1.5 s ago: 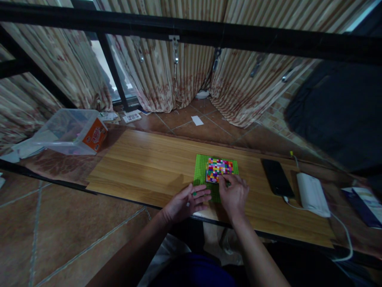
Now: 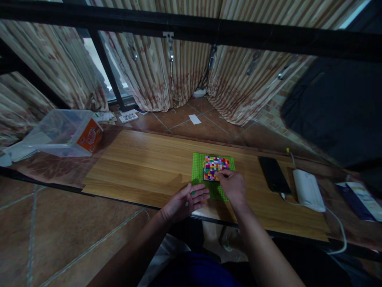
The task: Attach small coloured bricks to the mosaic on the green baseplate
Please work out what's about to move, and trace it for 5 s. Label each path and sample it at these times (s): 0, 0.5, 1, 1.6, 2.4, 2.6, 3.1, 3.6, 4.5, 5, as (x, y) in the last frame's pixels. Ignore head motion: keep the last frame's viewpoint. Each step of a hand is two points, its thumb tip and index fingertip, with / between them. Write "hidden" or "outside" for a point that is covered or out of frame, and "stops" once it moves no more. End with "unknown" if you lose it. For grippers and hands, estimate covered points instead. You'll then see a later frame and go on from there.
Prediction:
small white brick: (187, 203) (187, 203) (186, 204) (187, 204) (186, 205) (187, 205) (187, 204) (187, 205) (213, 191) (227, 184)
right hand: (218, 172)/(216, 175) (208, 187)/(203, 185) (195, 196)/(191, 195) (222, 176)/(220, 175) (221, 174)/(218, 171) (222, 173)/(220, 170) (222, 172)/(220, 169) (222, 174)/(221, 171) (205, 196)/(200, 193) (228, 184)/(226, 178)

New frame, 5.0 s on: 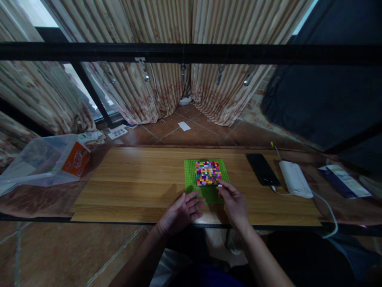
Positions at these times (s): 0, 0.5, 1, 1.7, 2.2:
right hand: (220, 187)/(218, 181) (220, 185)/(219, 184) (222, 183)/(220, 179) (213, 179)/(211, 176) (212, 177)/(213, 171)

